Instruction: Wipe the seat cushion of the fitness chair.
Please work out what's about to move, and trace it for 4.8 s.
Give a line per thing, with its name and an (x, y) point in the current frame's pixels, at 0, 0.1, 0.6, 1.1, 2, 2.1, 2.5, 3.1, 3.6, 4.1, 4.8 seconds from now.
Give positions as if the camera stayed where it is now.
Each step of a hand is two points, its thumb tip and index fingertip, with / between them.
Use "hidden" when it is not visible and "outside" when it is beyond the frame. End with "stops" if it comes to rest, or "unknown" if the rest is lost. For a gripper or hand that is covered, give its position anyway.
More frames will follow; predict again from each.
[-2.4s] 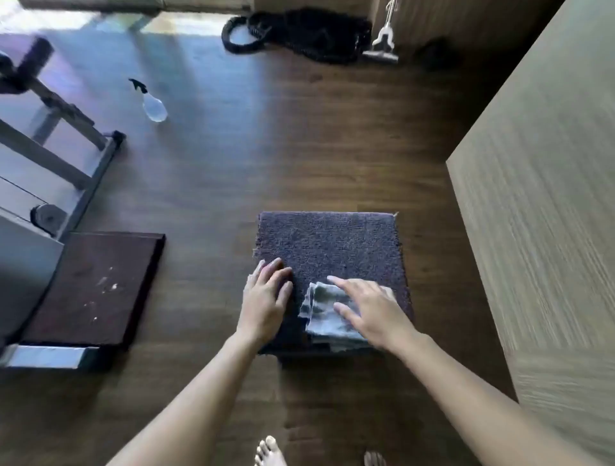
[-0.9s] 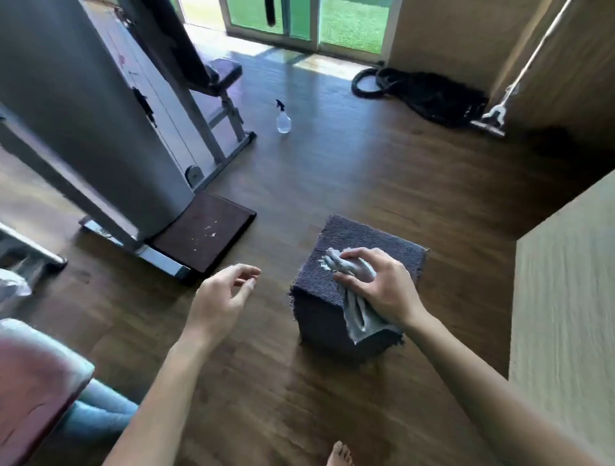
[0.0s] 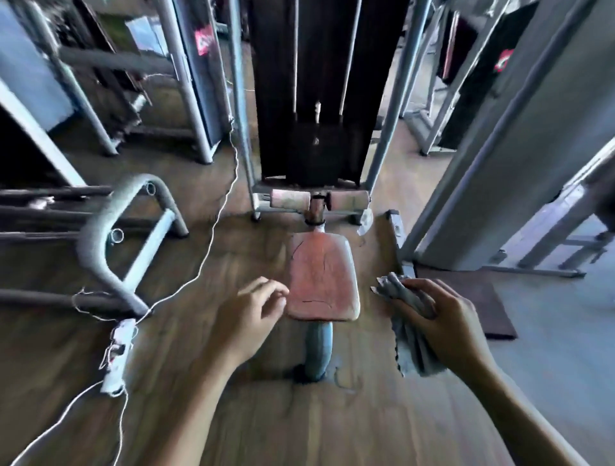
gray cleaning cloth: (411, 322) (390, 308) (353, 280) (331, 291) (315, 296) (322, 286) (326, 294) (326, 251) (328, 253) (323, 275) (325, 271)
left hand: (282, 298)/(286, 297) (271, 294)/(275, 292) (280, 270)/(282, 270) (290, 281)/(293, 278) (285, 283)/(291, 277) (286, 283)/(291, 277) (289, 280)/(292, 277) (295, 279)/(293, 273) (296, 279)/(293, 273) (296, 279)/(293, 273) (288, 280)/(288, 276)
right hand: (394, 304)/(396, 285) (374, 290)/(376, 274) (341, 271)/(343, 261) (322, 297)/(321, 289) (311, 303)/(306, 295) (316, 290)/(313, 283) (322, 300)/(318, 293) (320, 254)/(318, 247) (324, 257)/(320, 251) (322, 280)/(316, 275) (322, 277)/(319, 269)

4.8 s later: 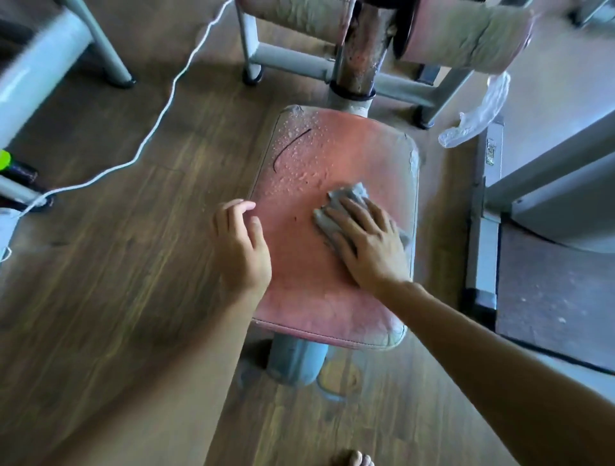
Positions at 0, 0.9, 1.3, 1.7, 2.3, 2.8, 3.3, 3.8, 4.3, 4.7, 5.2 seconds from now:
gray cleaning cloth: (348, 216) (354, 128) (345, 239) (334, 276) (329, 289) (321, 320) (299, 359) (300, 349) (299, 347) (309, 350) (353, 367)
left hand: (249, 220)/(251, 209) (252, 223)/(254, 210) (256, 223)/(259, 211) (256, 229)/(266, 220) (268, 225)/(276, 230) (275, 268)/(282, 245) (272, 258)/(281, 245) (262, 250)/(276, 239) (259, 249)/(276, 242) (257, 247)/(275, 238) (269, 247)/(280, 236)
right hand: (336, 231)/(332, 207) (345, 117)/(345, 107) (328, 251)/(333, 226) (313, 285)/(321, 258) (307, 292)/(312, 261) (302, 323)/(311, 302) (281, 364)/(296, 346) (281, 343)/(281, 340) (279, 339)/(280, 337) (291, 337)/(294, 336) (344, 353)/(363, 352)

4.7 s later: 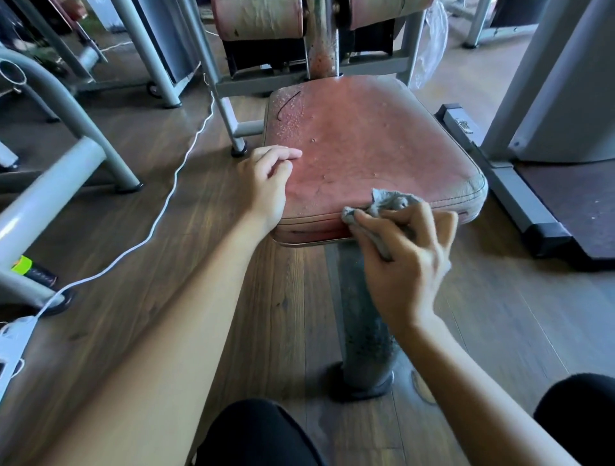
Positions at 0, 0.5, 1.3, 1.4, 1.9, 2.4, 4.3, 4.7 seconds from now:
gray cleaning cloth: (386, 219) (449, 223) (385, 230) (404, 231) (422, 243) (437, 251) (382, 168) (442, 155)
left hand: (285, 166)/(300, 158) (297, 160)/(305, 157) (281, 161)/(301, 156) (280, 162)/(300, 156) (282, 159)/(300, 156) (281, 158)/(297, 155) (278, 152)/(290, 159) unknown
right hand: (358, 213)/(361, 213) (429, 209)/(451, 195) (365, 226)/(384, 214) (386, 226)/(404, 213) (404, 225)/(420, 221) (440, 220)/(451, 219) (340, 159)/(344, 154) (413, 150)/(397, 137)

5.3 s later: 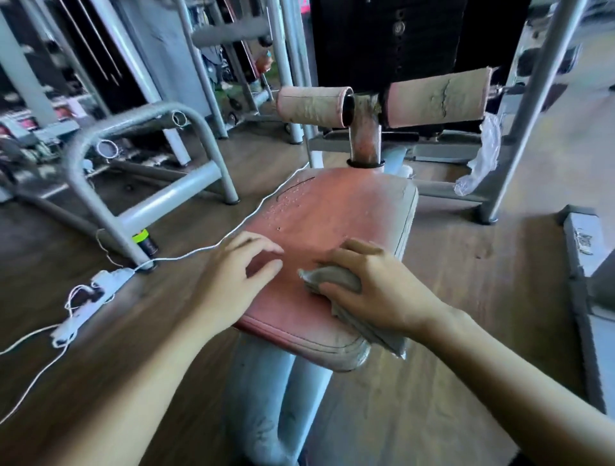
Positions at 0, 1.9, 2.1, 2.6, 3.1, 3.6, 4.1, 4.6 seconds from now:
gray cleaning cloth: (346, 296) (390, 329) (389, 330) (402, 314) (398, 314) (401, 304) (412, 219) (413, 217)
left hand: (285, 260)/(286, 253) (305, 268)/(307, 265) (315, 270)/(314, 269) (356, 248)/(361, 237) (354, 245)/(361, 233) (354, 243)/(362, 234) (360, 213)/(364, 204) (362, 213)/(367, 204)
right hand: (320, 285)/(314, 264) (404, 284)/(399, 278) (398, 288)/(395, 278) (406, 277)/(403, 268) (406, 269)/(402, 267) (409, 270)/(405, 254) (427, 193)/(418, 188) (429, 193)/(418, 194)

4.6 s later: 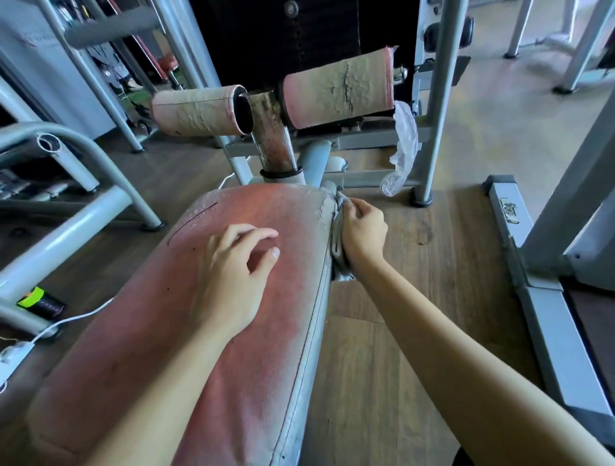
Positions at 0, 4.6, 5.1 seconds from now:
gray cleaning cloth: (339, 233) (224, 190) (233, 188)
right hand: (351, 204)/(340, 205) (215, 190)/(209, 192) (221, 190)/(216, 194)

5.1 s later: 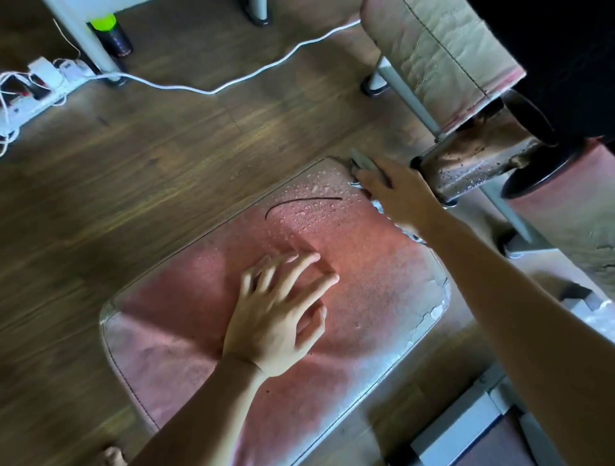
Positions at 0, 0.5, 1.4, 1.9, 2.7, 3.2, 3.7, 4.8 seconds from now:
gray cleaning cloth: (372, 180) (370, 185) (301, 237) (224, 290) (233, 290) (337, 189) (345, 226) (303, 359)
right hand: (359, 172)/(350, 165) (360, 181)/(369, 165) (275, 241)/(266, 223) (182, 306)/(182, 280) (209, 306)/(199, 280) (319, 186)/(323, 164) (320, 227)/(320, 203) (276, 344)/(304, 315)

